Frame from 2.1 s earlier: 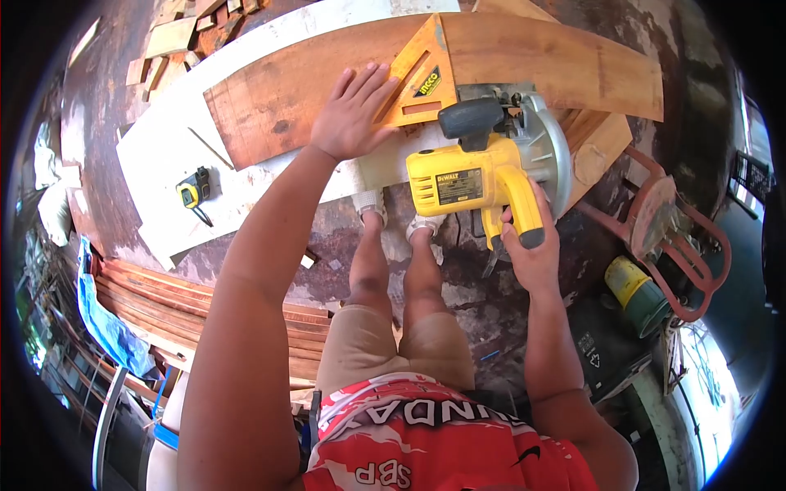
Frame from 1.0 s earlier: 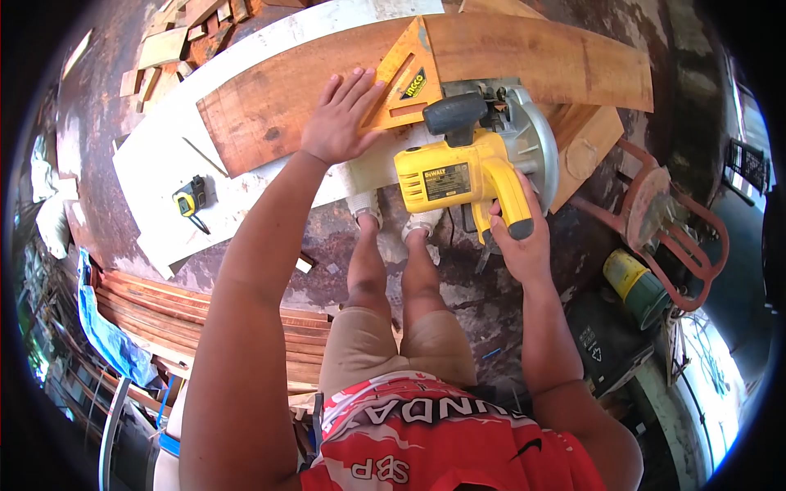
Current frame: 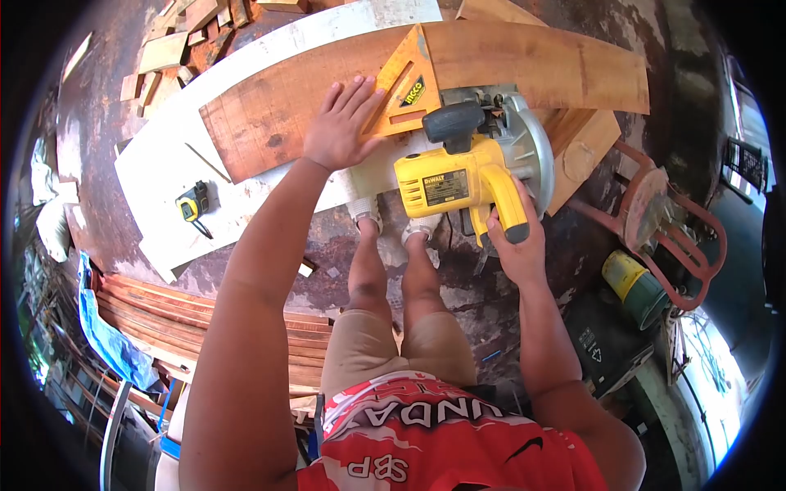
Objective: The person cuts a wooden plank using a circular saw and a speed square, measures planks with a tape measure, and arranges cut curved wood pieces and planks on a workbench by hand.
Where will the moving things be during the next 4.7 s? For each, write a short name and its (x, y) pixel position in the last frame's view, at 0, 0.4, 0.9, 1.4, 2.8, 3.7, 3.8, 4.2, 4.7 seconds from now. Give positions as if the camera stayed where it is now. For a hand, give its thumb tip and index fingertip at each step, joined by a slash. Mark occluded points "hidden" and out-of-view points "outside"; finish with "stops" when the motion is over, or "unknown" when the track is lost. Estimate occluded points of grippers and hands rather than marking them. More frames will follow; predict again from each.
yellow DeWalt circular saw: (474, 167) (476, 168) (475, 165) (473, 166) (471, 151) (468, 137) (468, 136) (468, 132) (468, 124)
right hand: (493, 220)/(510, 178) (493, 222)/(512, 179) (494, 221)/(512, 178) (492, 222)/(510, 178) (489, 209)/(511, 164) (488, 193)/(508, 148) (490, 192)/(509, 148) (489, 188)/(509, 143) (489, 181)/(508, 137)

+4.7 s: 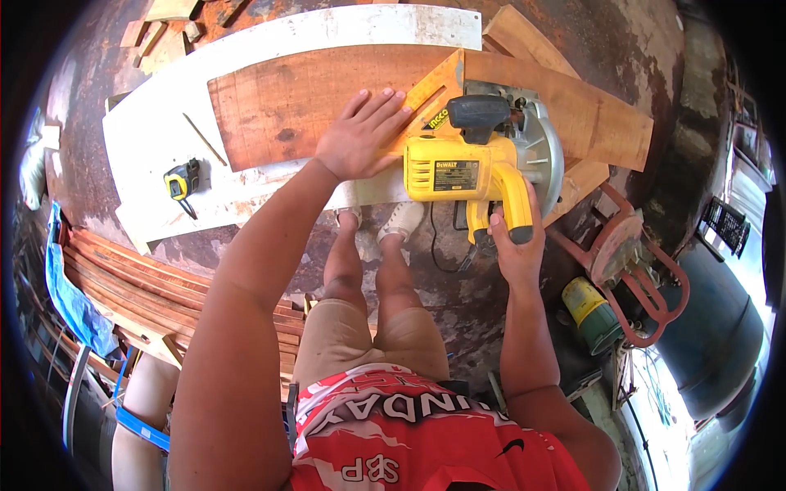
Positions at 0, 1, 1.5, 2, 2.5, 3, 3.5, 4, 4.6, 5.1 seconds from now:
yellow DeWalt circular saw: (486, 160) (488, 151) (487, 146) (487, 136) (487, 127) (486, 116) (488, 103) (490, 94) (495, 87) (496, 80)
orange speed square: (435, 101) (434, 97) (433, 98) (431, 95) (430, 92) (428, 87) (428, 78) (418, 142) (423, 138) (424, 136)
right hand: (494, 218)/(520, 181) (495, 210)/(522, 171) (497, 204)/(523, 164) (503, 191)/(525, 156) (499, 186)/(523, 148) (501, 174)/(524, 138) (504, 157)/(526, 122) (504, 145)/(527, 112) (502, 136)/(526, 102) (504, 129)/(527, 95)

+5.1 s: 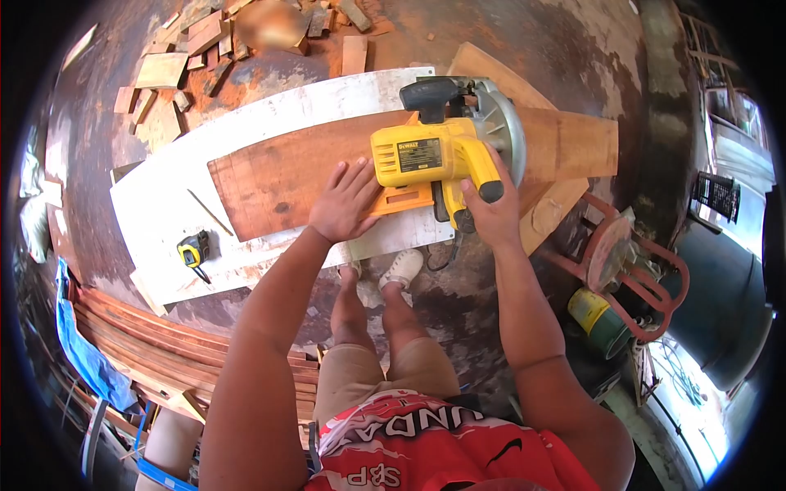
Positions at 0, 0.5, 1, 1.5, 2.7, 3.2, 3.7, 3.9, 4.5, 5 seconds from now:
yellow DeWalt circular saw: (452, 141) (449, 137) (447, 129) (434, 88) (576, 171) (597, 262) (599, 261) (601, 259) (616, 253) (613, 256)
orange speed square: (400, 198) (401, 194) (405, 186) (404, 175) (387, 170) (372, 168) (376, 167) (394, 165) stops
reddish wooden plank offcut: (567, 144) (567, 144) (567, 144) (567, 144) (567, 144) (567, 144) (567, 144) (567, 144) (567, 144) (527, 108)
left hand: (378, 215)/(379, 176) (378, 216)/(380, 172) (377, 215)/(381, 171) (376, 216)/(382, 172) (374, 214)/(382, 166) (378, 220)/(369, 164) (391, 214)/(373, 161) (409, 203)/(398, 155) (476, 125)/(472, 98) (475, 124)/(469, 98)
right hand: (464, 184)/(481, 148) (465, 177)/(485, 139) (466, 167)/(485, 130) (461, 101)/(476, 67) (614, 193)/(620, 184) (622, 277)/(627, 276) (619, 266)/(626, 268) (619, 265)/(624, 268) (630, 230)/(644, 232) (480, 114)/(475, 107)

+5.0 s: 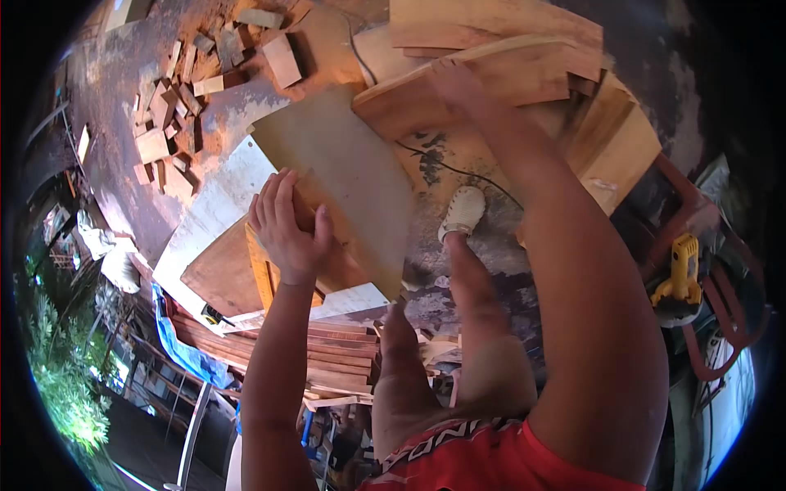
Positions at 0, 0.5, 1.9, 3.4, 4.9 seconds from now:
orange speed square: (264, 273) (264, 273) (264, 273) (262, 297) (221, 326)
yellow and black tape measure: (212, 314) (212, 314) (212, 314) (239, 335) (238, 354)
reddish wooden plank offcut: (461, 83) (469, 96) (516, 15) stops
left hand: (320, 204)/(290, 173) (321, 206)/(293, 176) (317, 214)/(283, 185) (241, 339)/(237, 326) (230, 361)/(232, 340)
right hand: (440, 84)/(433, 73) (444, 94)/(437, 82) (454, 219)/(456, 197) (248, 308)/(221, 290) (206, 353)/(192, 346)

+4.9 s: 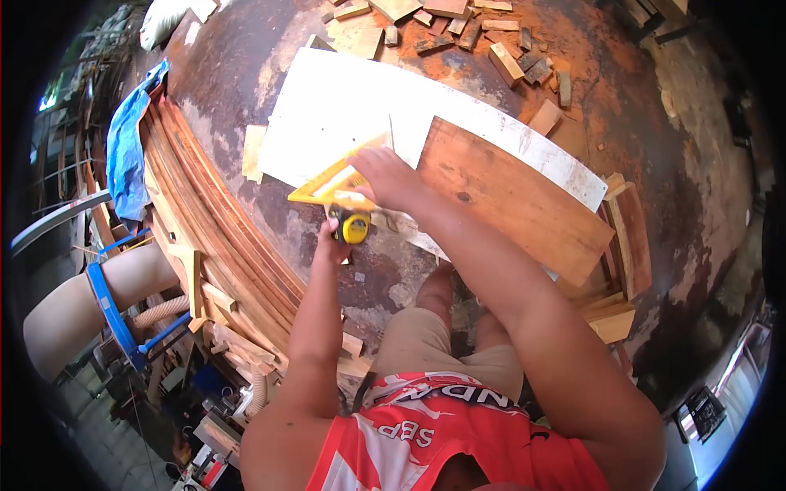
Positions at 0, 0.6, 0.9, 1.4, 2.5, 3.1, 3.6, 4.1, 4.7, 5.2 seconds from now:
orange speed square: (338, 179) (322, 140) stops
yellow and black tape measure: (351, 226) (438, 236) (490, 258) (638, 274) (648, 276) (641, 283) (627, 309) (620, 321) (613, 332) (514, 315)
left hand: (334, 222)/(350, 206) (417, 221)/(429, 225) (469, 247)/(467, 246) (410, 115)/(401, 123) (429, 124)/(424, 124) (418, 143)/(414, 148) (406, 177)/(404, 172) (407, 182)/(400, 174) (392, 183)/(390, 181) (407, 226)/(406, 211)
right hand: (359, 187)/(355, 160) (442, 267)/(460, 227) (466, 278)/(477, 231) (619, 290)/(618, 252) (623, 280)/(631, 250) (619, 285)/(625, 261) (605, 314)/(611, 291) (601, 323)/(608, 300) (591, 329)/(595, 312) (493, 315)/(504, 288)

